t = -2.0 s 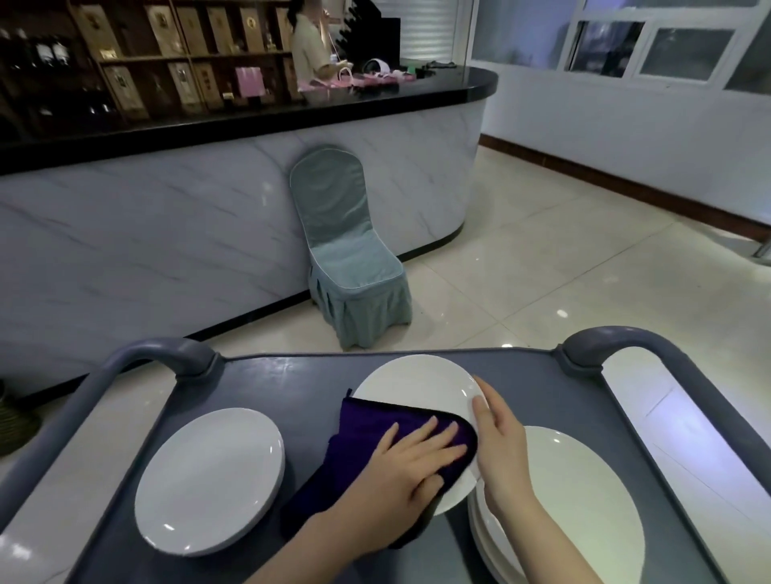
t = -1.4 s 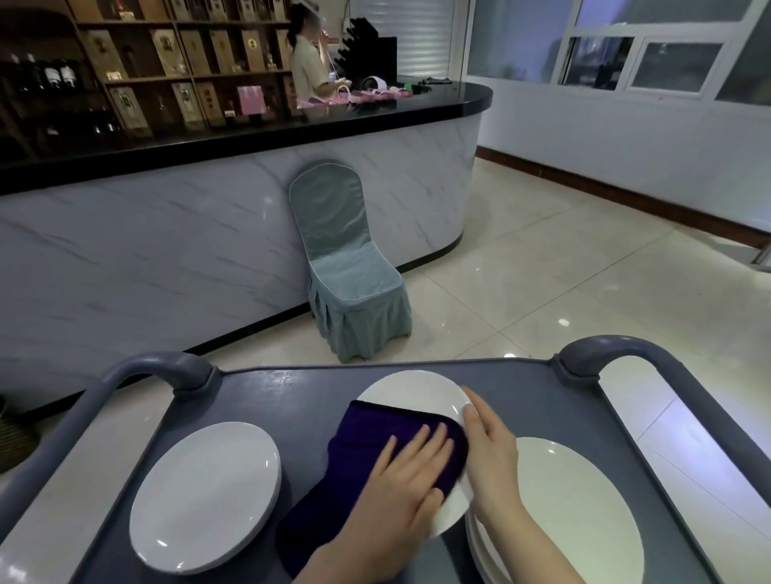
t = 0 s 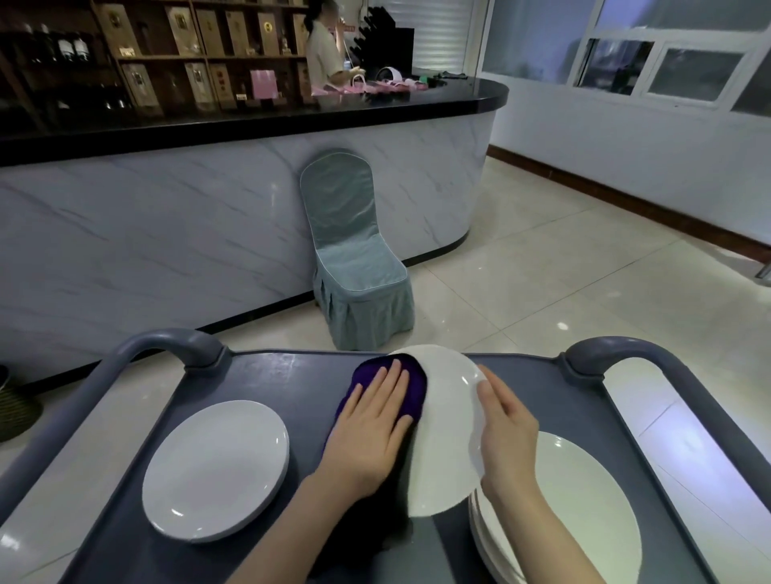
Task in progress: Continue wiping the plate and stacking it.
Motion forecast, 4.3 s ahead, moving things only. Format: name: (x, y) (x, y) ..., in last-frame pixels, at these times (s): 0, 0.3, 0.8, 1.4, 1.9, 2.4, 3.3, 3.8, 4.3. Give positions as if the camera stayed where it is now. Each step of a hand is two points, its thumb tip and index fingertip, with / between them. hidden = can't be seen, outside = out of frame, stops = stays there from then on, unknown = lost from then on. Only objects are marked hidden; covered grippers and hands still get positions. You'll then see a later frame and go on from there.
white round plate: (422, 431) (414, 430) (432, 460) (432, 477) (442, 463) (419, 423) (425, 475) (420, 479) (396, 410)
purple cleaning cloth: (371, 452) (379, 462) (358, 477) (344, 487) (353, 501) (366, 495) (333, 475) (332, 489) (349, 489)
left hand: (405, 413)/(404, 368) (442, 476)/(448, 423) (400, 387)/(386, 386) (383, 394)/(371, 409) (372, 396)/(376, 409) (340, 394)/(360, 408) (394, 384)/(378, 405) (373, 400)/(366, 420) (326, 394)/(341, 411)
right hand: (481, 383)/(476, 367) (477, 389)/(469, 372) (439, 394)/(426, 371) (442, 400)/(426, 379) (464, 385)/(446, 365) (477, 382)/(474, 357) (434, 394)/(416, 371) (424, 401)/(406, 379) (452, 385)/(455, 359)

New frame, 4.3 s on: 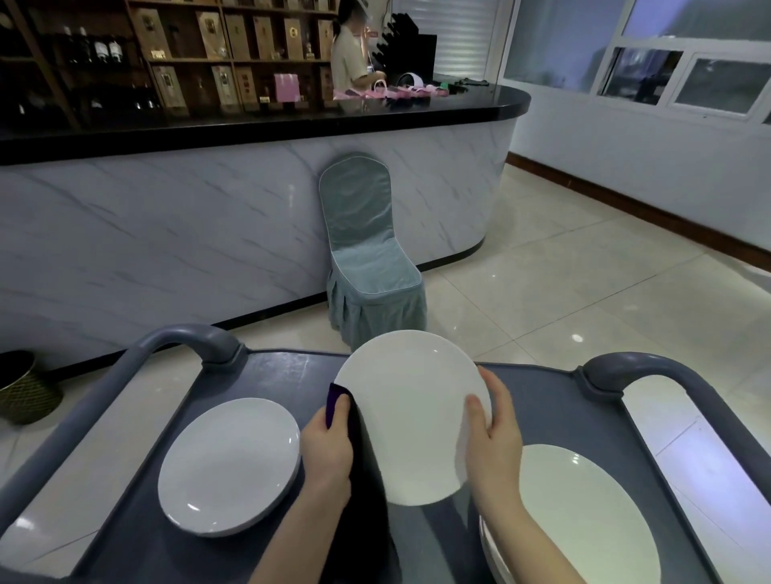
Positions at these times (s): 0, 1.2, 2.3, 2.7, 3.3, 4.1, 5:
white round plate: (412, 417) (411, 480) (416, 421) (425, 487) (419, 432) (389, 392) (404, 381)
purple cleaning cloth: (361, 494) (324, 483) (339, 487) (333, 498) (336, 489) (356, 494) (375, 443)
left hand: (341, 397)/(356, 415) (382, 382)/(369, 403) (351, 373)/(356, 396) (387, 397)/(381, 419) (353, 385)/(354, 411) (324, 394)/(338, 411) (365, 325)/(377, 330)
right hand: (470, 395)/(474, 369) (432, 395)/(415, 370) (444, 362)/(451, 333) (419, 387)/(403, 378) (450, 371)/(446, 371) (438, 407)/(446, 378) (414, 393)/(410, 348)

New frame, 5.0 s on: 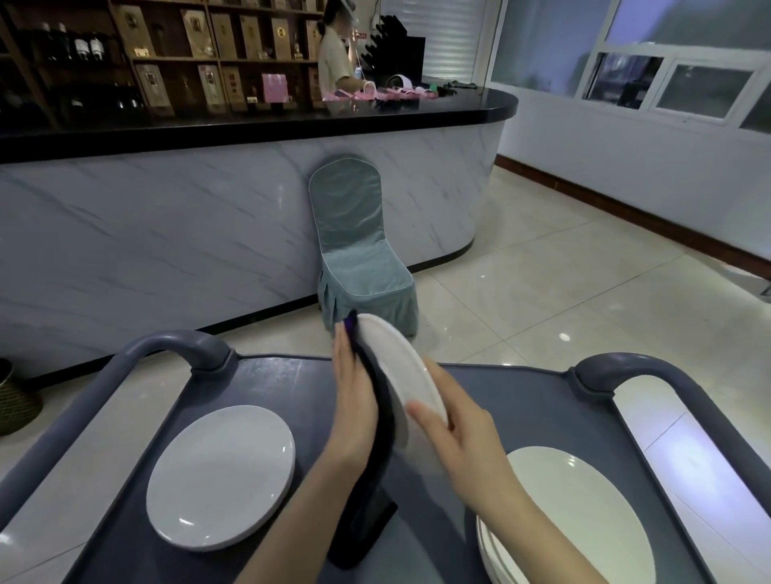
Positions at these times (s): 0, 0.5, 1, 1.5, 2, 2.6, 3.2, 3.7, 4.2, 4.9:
white round plate: (402, 389) (422, 399) (413, 404) (417, 427) (424, 433) (427, 443) (439, 379) (425, 386) (427, 389) (428, 401)
purple cleaning cloth: (372, 452) (365, 400) (359, 407) (364, 431) (362, 438) (351, 446) (350, 457) (366, 437) (376, 441) (358, 471)
left hand: (361, 332)/(372, 335) (415, 379)/(419, 332) (409, 381)/(415, 334) (403, 371)/(410, 329) (412, 395)/(416, 347) (397, 401)/(401, 352) (388, 430)/(386, 384) (432, 451)/(452, 400) (445, 441)/(458, 390) (382, 400)/(380, 358)
right hand: (412, 400)/(408, 355) (437, 382)/(436, 340) (427, 386)/(423, 346) (427, 396)/(424, 356) (440, 401)/(436, 362) (451, 409)/(444, 372) (484, 369)/(486, 342) (459, 381)/(456, 360) stops

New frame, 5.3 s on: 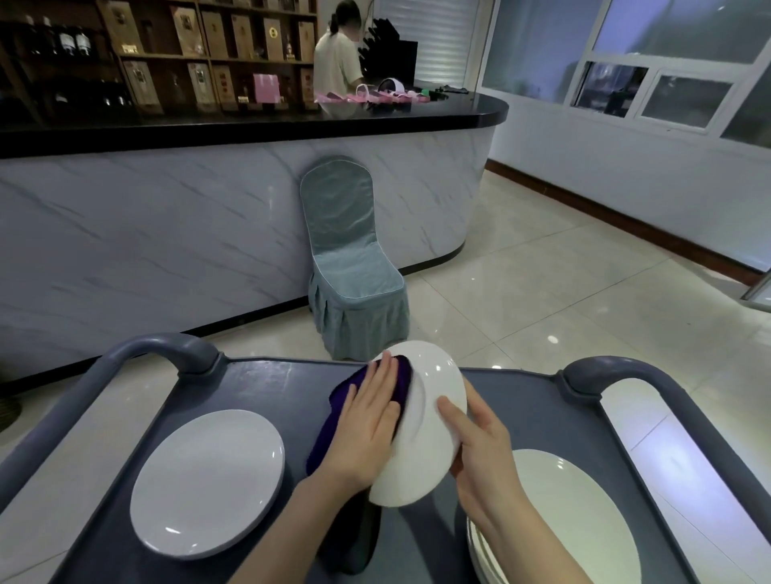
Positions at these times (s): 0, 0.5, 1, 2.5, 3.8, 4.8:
white round plate: (412, 424) (420, 418) (371, 401) (223, 482) (204, 479) (204, 479)
purple cleaning cloth: (352, 455) (350, 462) (356, 471) stops
white round plate: (559, 527) (559, 527) (559, 527) (559, 527) (525, 542) (484, 498)
left hand: (390, 400)/(393, 357) (403, 410)/(402, 368) (336, 375)/(349, 374) (135, 502)/(137, 483) (495, 510)/(493, 485) (424, 476)/(434, 453)
right hand: (436, 400)/(436, 373) (443, 400)/(444, 371) (396, 437)/(373, 398) (277, 469)/(270, 441) (617, 569)/(627, 530) (559, 496)/(550, 469)

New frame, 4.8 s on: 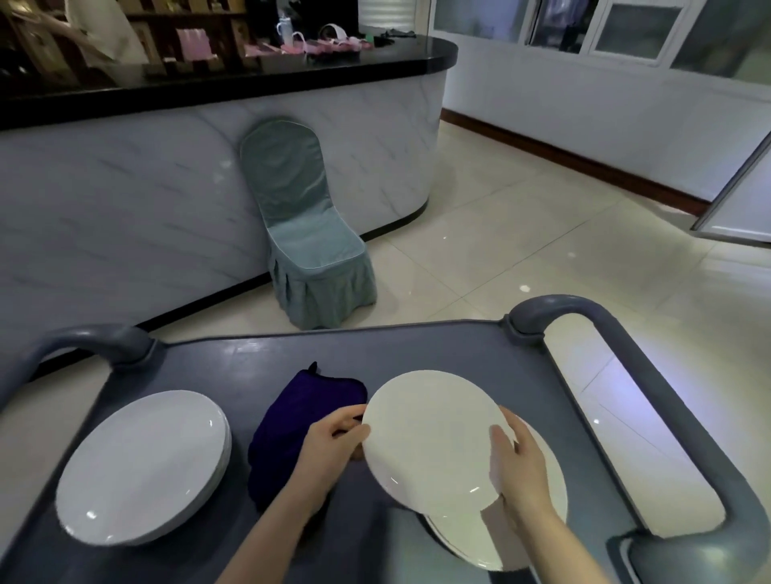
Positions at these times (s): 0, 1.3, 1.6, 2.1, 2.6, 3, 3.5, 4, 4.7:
purple cleaning cloth: (295, 436) (339, 460) (336, 438) (327, 430) (325, 432) (308, 435) (304, 443) (316, 439) (289, 452)
white round plate: (436, 443) (398, 421) (390, 414) (367, 399) (367, 397) (384, 387) (376, 404) (365, 420) (386, 402)
left hand: (364, 431)/(373, 408) (355, 426)/(346, 379) (387, 462)/(409, 424) (379, 421)/(385, 375) (376, 430)/(384, 379) (345, 400)/(346, 352) (338, 365)/(329, 324) (366, 366)/(360, 317) (300, 357)/(306, 368)
right hand: (495, 432)/(486, 408) (430, 396)/(418, 393) (427, 390)/(413, 387) (408, 357)/(387, 373) (412, 366)/(391, 370) (425, 349)/(407, 358) (414, 360)/(394, 369) (384, 373)/(366, 371) (405, 336)/(387, 332)

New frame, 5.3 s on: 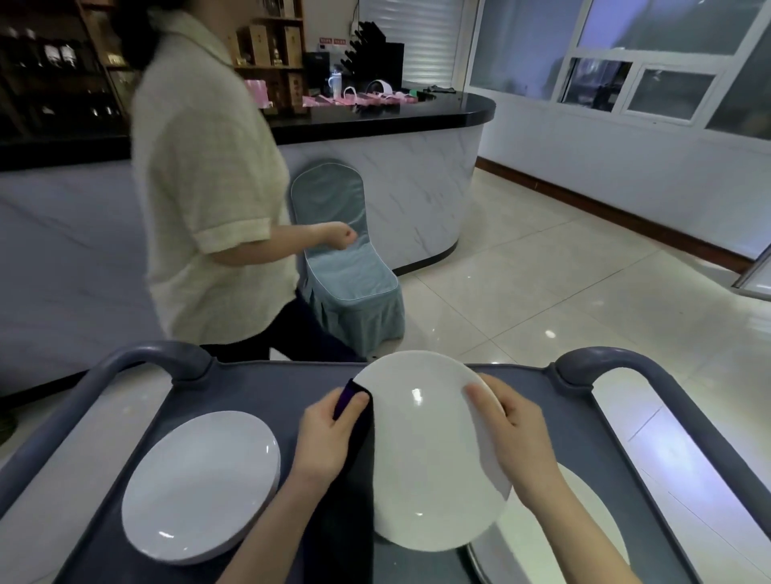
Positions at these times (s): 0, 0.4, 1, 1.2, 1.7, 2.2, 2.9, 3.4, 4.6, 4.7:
purple cleaning cloth: (345, 491) (357, 490) (334, 477) (345, 490) (348, 493) (357, 490) (334, 494) (325, 493) (326, 489) (321, 497)
white round plate: (429, 450) (420, 417) (432, 465) (419, 446) (418, 443) (409, 413) (419, 445) (422, 461) (420, 488) (421, 483)
left hand: (363, 394)/(367, 411) (352, 386)/(365, 390) (377, 382)/(377, 401) (353, 395)/(360, 412) (351, 401)/(358, 418) (339, 389)/(352, 399) (351, 389)/(359, 404) (363, 390)/(364, 406) (384, 402)/(372, 419) (374, 399)/(371, 416)
right hand: (469, 383)/(452, 382) (484, 376)/(467, 387) (444, 380)/(430, 357) (466, 387)/(461, 361) (464, 384)/(460, 357) (469, 368)/(469, 342) (447, 375)/(439, 348) (441, 385)/(430, 356) (412, 398)/(397, 390) (421, 390)/(406, 385)

